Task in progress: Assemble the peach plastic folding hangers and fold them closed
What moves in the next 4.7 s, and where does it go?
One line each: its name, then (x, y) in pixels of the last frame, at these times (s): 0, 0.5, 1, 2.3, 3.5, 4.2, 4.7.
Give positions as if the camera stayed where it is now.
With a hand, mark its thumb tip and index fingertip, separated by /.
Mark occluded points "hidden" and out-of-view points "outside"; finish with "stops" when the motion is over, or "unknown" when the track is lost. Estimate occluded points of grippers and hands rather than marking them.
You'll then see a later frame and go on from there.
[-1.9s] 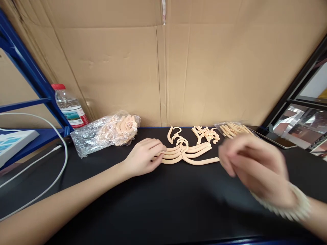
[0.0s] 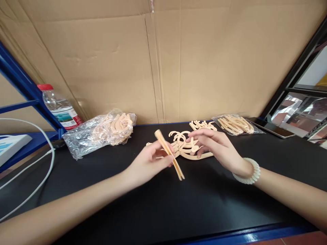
peach plastic hanger arm: (170, 154) (163, 154) (161, 154) (161, 163) (164, 158) (164, 154) (158, 148)
peach plastic hanger hook: (190, 142) (186, 141) (196, 143) (193, 146) (197, 150) (178, 146) (171, 141)
left hand: (175, 157)/(174, 155) (172, 156)/(167, 158) (172, 156)/(167, 156) (171, 165)/(170, 165) (175, 165)/(171, 162) (182, 170)/(176, 164) (177, 161)/(171, 161)
right hand: (196, 137)/(189, 138) (189, 156)/(187, 140) (189, 155)/(193, 158) (186, 162)/(188, 163) (186, 162)/(189, 165) (185, 157)/(182, 154) (199, 133)/(195, 136)

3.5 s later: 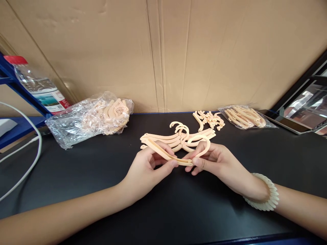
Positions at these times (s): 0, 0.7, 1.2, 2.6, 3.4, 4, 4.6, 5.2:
peach plastic hanger arm: (165, 154) (165, 149) (157, 142) (149, 150) (149, 155) (149, 152) (141, 142) (163, 159)
peach plastic hanger hook: (205, 146) (182, 140) (173, 133) (170, 141) (164, 159) (167, 148) (161, 127) (184, 132)
peach plastic hanger arm: (199, 121) (199, 121) (199, 119) (203, 135) (196, 141) (190, 142) (200, 144) (202, 154)
left hand: (176, 161)/(173, 158) (185, 168)/(179, 160) (180, 157)/(172, 157) (180, 161)/(175, 159) (184, 169)/(180, 167) (181, 162)/(175, 161) (172, 149)/(163, 153) (154, 158)/(153, 163)
right hand: (191, 160)/(194, 162) (190, 154)/(186, 149) (204, 124)/(199, 128) (186, 150)/(184, 146) (184, 162)/(180, 160) (177, 161)/(177, 161) (201, 149)/(203, 142) (213, 152)/(217, 153)

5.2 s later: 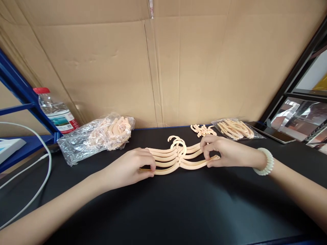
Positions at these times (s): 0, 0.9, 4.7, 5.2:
peach plastic hanger arm: (162, 171) (165, 167) (162, 147) (162, 147)
peach plastic hanger hook: (180, 146) (178, 147) (177, 130) (177, 130)
peach plastic hanger arm: (197, 166) (188, 165) (190, 145) (190, 145)
stack of peach plastic hangers: (179, 154) (176, 153) (174, 136) (174, 136)
left hand: (154, 171)/(153, 175) (169, 174)/(166, 152) (164, 163)/(167, 158) (163, 164)/(167, 159)
right hand: (207, 164)/(210, 164) (180, 168)/(182, 147) unknown

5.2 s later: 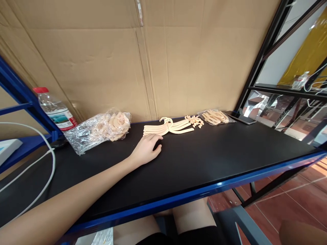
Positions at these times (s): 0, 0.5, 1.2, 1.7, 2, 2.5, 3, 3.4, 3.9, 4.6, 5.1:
small peach plastic hanger clip: hidden hidden hidden hidden hidden hidden hidden hidden (197, 113) (191, 111) (186, 110)
left hand: (159, 145)/(162, 141) (158, 145)/(162, 142) (159, 144)/(163, 141) (159, 144)/(162, 140) (159, 145)/(161, 140) (156, 144)/(159, 139) (155, 142)/(156, 134) (155, 142)/(156, 135) (154, 141)/(155, 134) (153, 138)/(154, 141) (150, 136)/(150, 138)

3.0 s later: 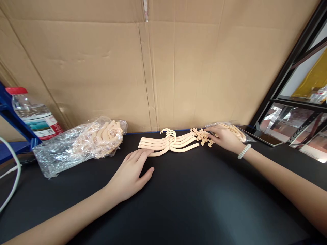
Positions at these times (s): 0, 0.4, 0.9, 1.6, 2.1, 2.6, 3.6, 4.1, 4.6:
peach plastic hanger arm: (156, 154) (156, 154) (156, 154) (156, 160) (154, 156) (149, 151) stops
peach plastic hanger hook: (172, 134) (172, 134) (172, 134) (173, 134) (172, 131) (160, 120) (156, 130) (158, 132) (158, 133)
peach plastic hanger arm: (185, 149) (185, 149) (185, 149) (185, 150) (186, 157) (181, 147) stops
small peach plastic hanger clip: hidden hidden (209, 129) (203, 127) (197, 125) (210, 126) (205, 133) (203, 132) (202, 132)
left hand: (152, 167)/(155, 154) (152, 167)/(155, 155) (152, 165)/(154, 153) (150, 161)/(152, 163) (146, 158)/(146, 161) (143, 155)/(150, 152) (142, 155)/(147, 154) stops
right hand: (208, 134)/(203, 131) (204, 137)/(199, 136) (213, 126)/(209, 126) (214, 118)/(212, 121) (205, 131)/(207, 130) (202, 133)/(203, 137) (201, 144)/(203, 146) (200, 143)/(201, 144) (200, 143)/(200, 145)

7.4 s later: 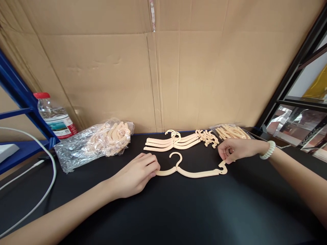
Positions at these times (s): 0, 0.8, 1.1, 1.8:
peach plastic hanger arm: (198, 175) (197, 169) (197, 170) (192, 164)
small peach plastic hanger clip: (223, 167) (223, 162) (223, 162) (212, 155)
left hand: (155, 170)/(157, 177) (148, 151)/(150, 151) (156, 167)/(158, 165) (155, 162)/(155, 165)
right hand: (225, 164)/(227, 163) (221, 125)/(220, 131) (211, 146)/(215, 147) (204, 163)/(209, 161)

